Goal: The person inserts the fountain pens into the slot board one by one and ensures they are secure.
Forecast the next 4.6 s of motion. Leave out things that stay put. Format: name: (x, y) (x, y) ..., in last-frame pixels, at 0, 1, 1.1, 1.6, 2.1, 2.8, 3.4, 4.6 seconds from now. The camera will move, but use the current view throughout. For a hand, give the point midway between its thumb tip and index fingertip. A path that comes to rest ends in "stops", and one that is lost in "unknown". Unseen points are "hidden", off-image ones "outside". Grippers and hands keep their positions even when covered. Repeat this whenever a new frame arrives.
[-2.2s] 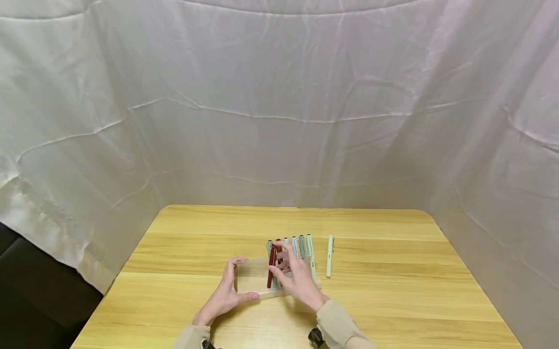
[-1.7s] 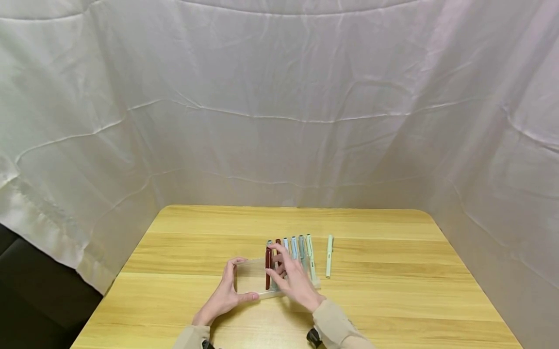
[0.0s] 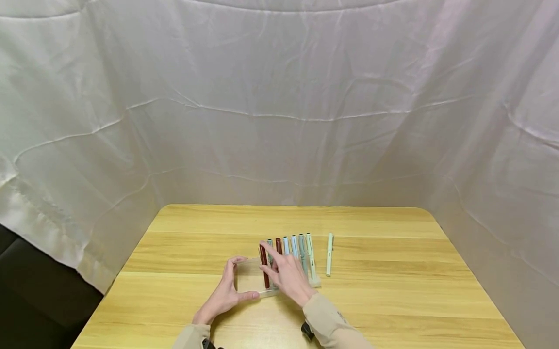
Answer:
right hand: (262, 254) (262, 252) (262, 252) (264, 253) (273, 254) (298, 249) (323, 245) (334, 244)

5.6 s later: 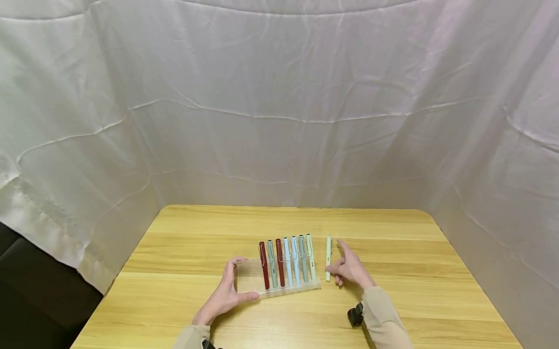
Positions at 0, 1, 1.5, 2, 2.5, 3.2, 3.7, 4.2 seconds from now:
light green fountain pen: (328, 259) (328, 266) (331, 269) (328, 269) (331, 271) (331, 271) (333, 267) (334, 264)

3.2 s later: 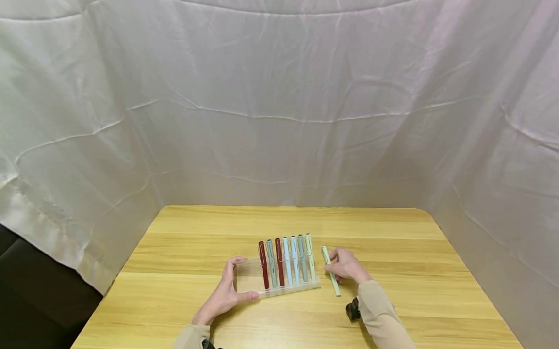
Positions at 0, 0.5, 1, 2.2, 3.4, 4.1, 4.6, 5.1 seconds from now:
light green fountain pen: (331, 270) (332, 267) (333, 263) (330, 260) (318, 255) (302, 257) (290, 259) (280, 261)
right hand: (330, 264) (332, 262) (334, 250) (329, 240) (323, 237) (307, 240) (294, 242) (284, 246)

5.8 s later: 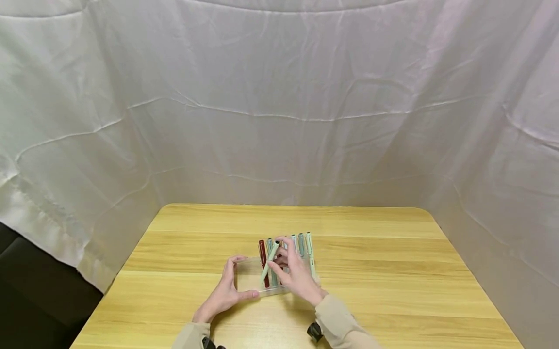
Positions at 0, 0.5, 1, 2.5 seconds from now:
light green fountain pen: (268, 263) (262, 268) (259, 270) (258, 268)
right hand: (274, 251) (265, 258) (259, 261) (255, 256)

